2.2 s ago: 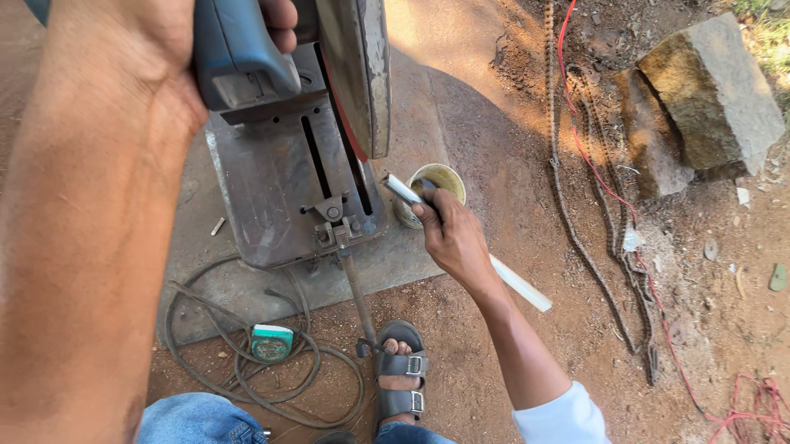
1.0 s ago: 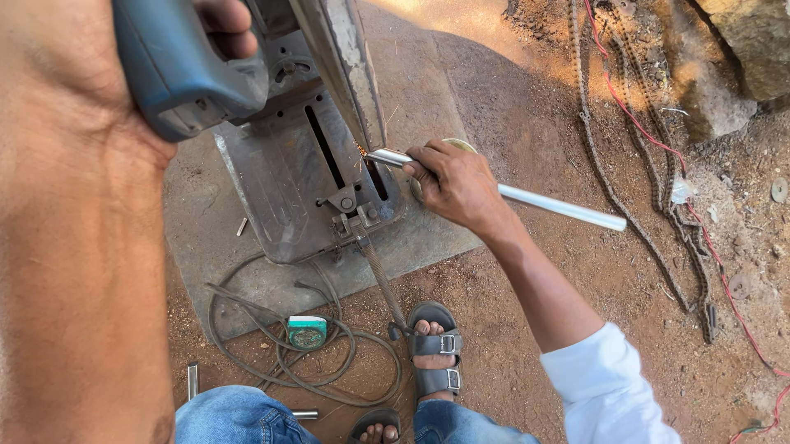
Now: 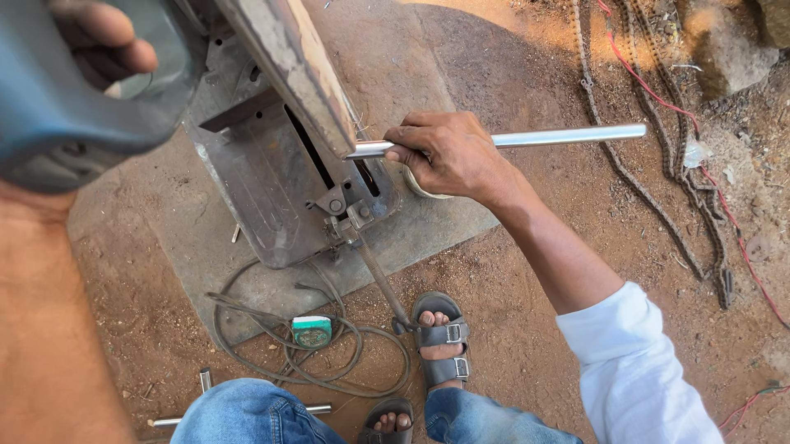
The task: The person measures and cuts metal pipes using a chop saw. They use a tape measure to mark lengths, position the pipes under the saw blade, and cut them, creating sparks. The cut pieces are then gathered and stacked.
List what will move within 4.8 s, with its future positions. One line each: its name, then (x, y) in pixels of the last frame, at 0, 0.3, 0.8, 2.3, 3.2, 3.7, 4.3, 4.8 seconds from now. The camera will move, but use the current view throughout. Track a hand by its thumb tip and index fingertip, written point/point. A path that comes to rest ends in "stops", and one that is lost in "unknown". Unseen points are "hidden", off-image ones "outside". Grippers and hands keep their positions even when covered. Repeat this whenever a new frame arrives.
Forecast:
shiny steel pipe: (496, 141) (497, 139) (497, 138) (463, 227) (456, 213) (469, 192) (483, 158) (488, 146)
chop saw head with blue handle and red blade: (210, 55) (207, 59) (199, 53) (203, 25) (191, 35) (206, 49) (215, 64) (210, 75)
left hand: (124, 93)/(119, 50) (114, 91)/(94, 45) (93, 61)/(101, 48) (72, 29)/(106, 3) outside outside outside/(94, 24) (11, 15)/(131, 32)
right hand: (387, 154)/(388, 138) (389, 158)/(388, 142) (388, 161)/(386, 144) (440, 235)/(456, 216) (401, 200)/(401, 168) (406, 182)/(401, 153) (420, 162)/(403, 137) (423, 163)/(402, 138)

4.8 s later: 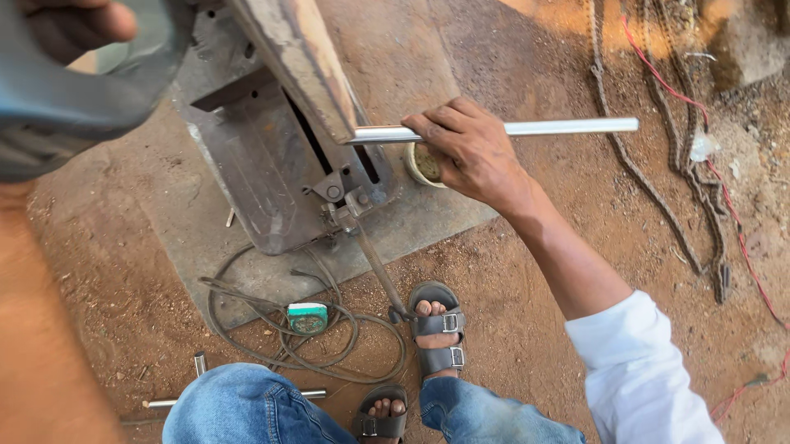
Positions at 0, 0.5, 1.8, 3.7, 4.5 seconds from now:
shiny steel pipe: (496, 130) (477, 137) (496, 160) (492, 105) (481, 284)
chop saw head with blue handle and red blade: (204, 43) (198, 33) (215, 7) hidden (205, 80)
right hand: (427, 147)/(407, 120) (417, 170)/(400, 159) (459, 163)/(466, 132) (431, 127)/(423, 98) (457, 273)/(447, 247)

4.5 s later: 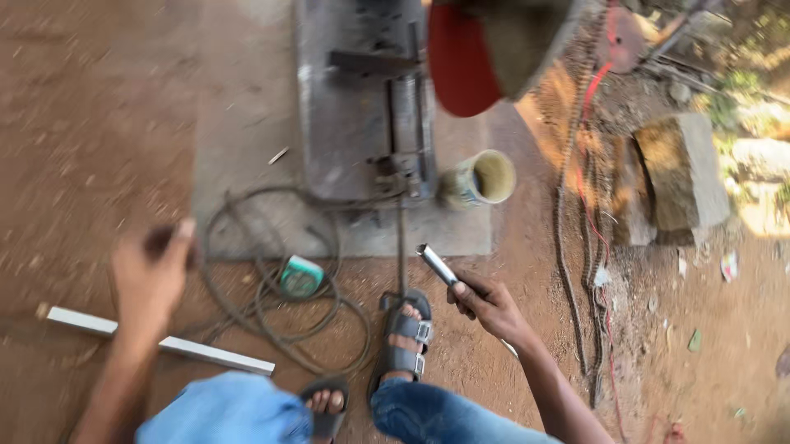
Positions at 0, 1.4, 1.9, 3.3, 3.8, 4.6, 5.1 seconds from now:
shiny steel pipe: (469, 301) (414, 292) (413, 298) (418, 315) (421, 310) (473, 283) (535, 208)
shiny steel pipe: hidden (223, 298) (278, 289) (255, 314) (303, 282) (226, 274) (223, 269)
left hand: (194, 220)/(195, 229) (226, 320)/(227, 305) (280, 313)/(276, 280) (252, 297)/(258, 267) (281, 310)/(284, 277) (236, 292)/(219, 282) (291, 73)/(274, 73)
right hand: (456, 284)/(447, 265) (366, 289)/(366, 264) (360, 291)/(362, 263) (354, 326)/(345, 290) (379, 304)/(385, 286) (470, 270)/(460, 257) (521, 209)/(518, 198)

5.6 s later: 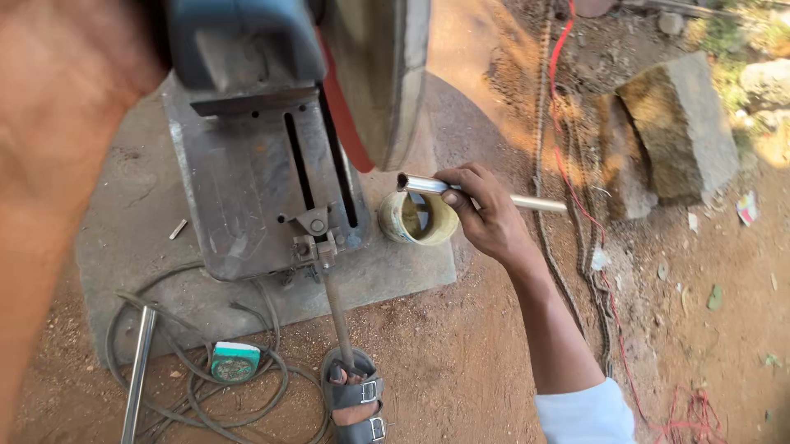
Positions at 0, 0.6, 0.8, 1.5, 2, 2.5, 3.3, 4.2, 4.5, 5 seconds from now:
shiny steel pipe: (484, 195) (472, 178) (474, 175) (492, 172) (491, 173) (491, 165) (502, 163) (493, 330) (435, 369) (384, 398)
shiny steel pipe: (136, 387) (136, 387) (136, 387) (136, 387) (136, 387) (136, 387) (136, 387) (136, 387) (126, 417) (134, 404)
chop saw head with blue handle and red blade: (327, 55) (424, 50) (400, 47) (270, 26) outside outside outside (376, 56) (334, 103) (334, 103)
left hand: outside (320, 353)/(340, 349) (326, 354)/(345, 352) (314, 280)/(335, 285) outside outside outside unknown
right hand: (443, 192)/(440, 175) (422, 186)/(424, 156) (418, 182)/(422, 152) (411, 185)/(407, 155) (416, 182)/(414, 156) (429, 171)/(428, 145) (448, 169)/(451, 137) (509, 342)/(475, 309) (407, 336)/(400, 314) (309, 380)/(313, 354)

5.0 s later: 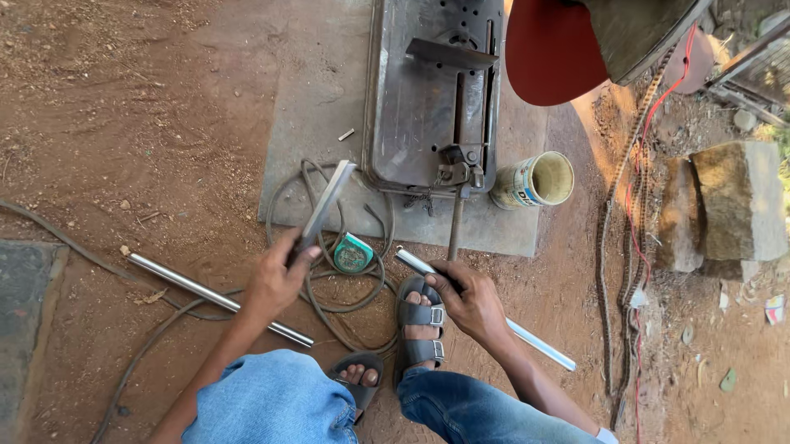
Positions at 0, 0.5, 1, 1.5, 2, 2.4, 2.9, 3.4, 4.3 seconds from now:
shiny steel pipe: (486, 310) (469, 304) (497, 316) (489, 322) (492, 320) (476, 311) (464, 302) (462, 311) (546, 233)
shiny steel pipe: (300, 247) (363, 260) (370, 247) (365, 270) (371, 264) (391, 258) (399, 255) (381, 258) (239, 257)
left hand: (317, 249)/(307, 234) (361, 278)/(362, 245) (352, 254)/(368, 228) (347, 255)/(362, 231) (360, 266)/(367, 245) (348, 262)/(374, 233) (374, 272)/(387, 249) (376, 280)/(380, 256) (266, 259)/(244, 249)
right hand: (429, 278)/(430, 264) (415, 282)/(419, 261) (412, 295)/(427, 257) (404, 312)/(422, 271) (407, 323)/(427, 285) (418, 301)/(422, 265) (438, 293)/(443, 268) (439, 290)/(437, 268) (667, 230)/(638, 210)

